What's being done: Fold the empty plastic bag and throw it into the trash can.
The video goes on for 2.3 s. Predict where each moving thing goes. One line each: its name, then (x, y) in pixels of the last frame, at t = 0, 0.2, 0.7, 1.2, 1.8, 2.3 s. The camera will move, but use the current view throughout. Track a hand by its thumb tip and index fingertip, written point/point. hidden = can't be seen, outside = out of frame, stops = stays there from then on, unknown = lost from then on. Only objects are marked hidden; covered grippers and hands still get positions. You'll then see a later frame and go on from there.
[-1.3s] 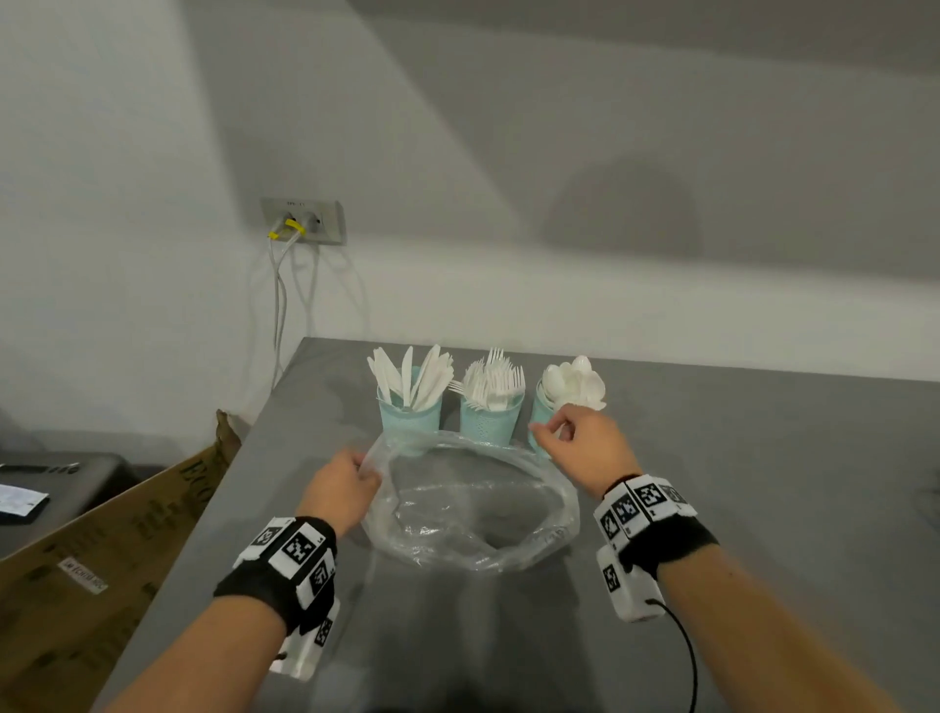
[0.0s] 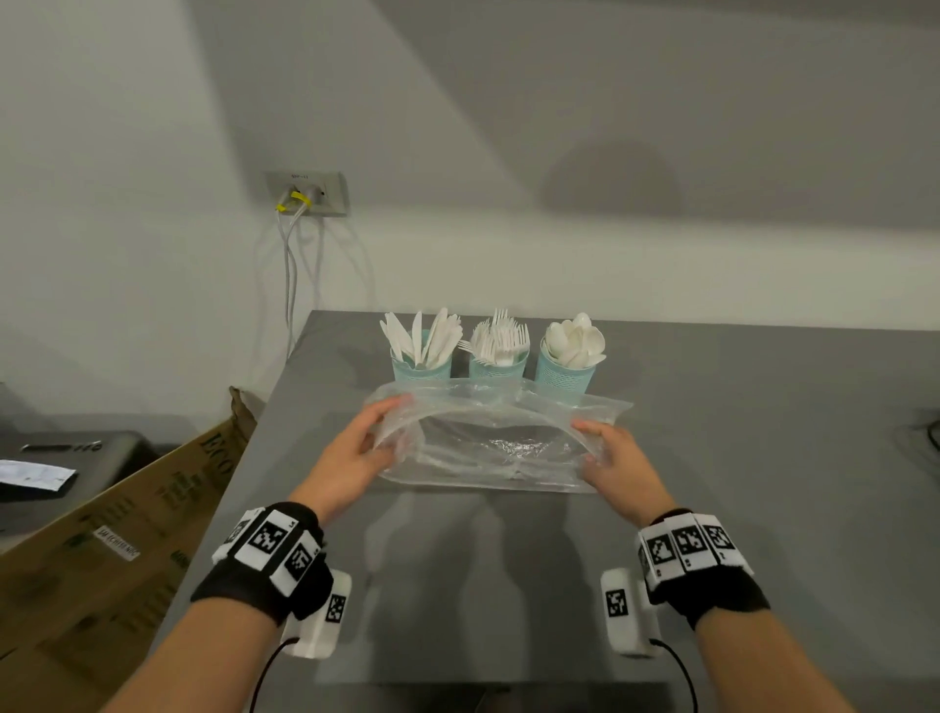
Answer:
clear plastic bag: (492, 437) (490, 436) (476, 439) (478, 392) (453, 410) (444, 405)
left hand: (405, 442)/(416, 402) (383, 395)/(408, 404) (366, 431)/(362, 427) (402, 424)/(434, 400) (431, 403)/(432, 354) (414, 353)/(424, 329)
right hand: (583, 460)/(569, 426) (597, 419)/(578, 414) (565, 463)/(572, 455) (555, 414)/(553, 402) (479, 385)/(507, 360) (420, 423)/(425, 396)

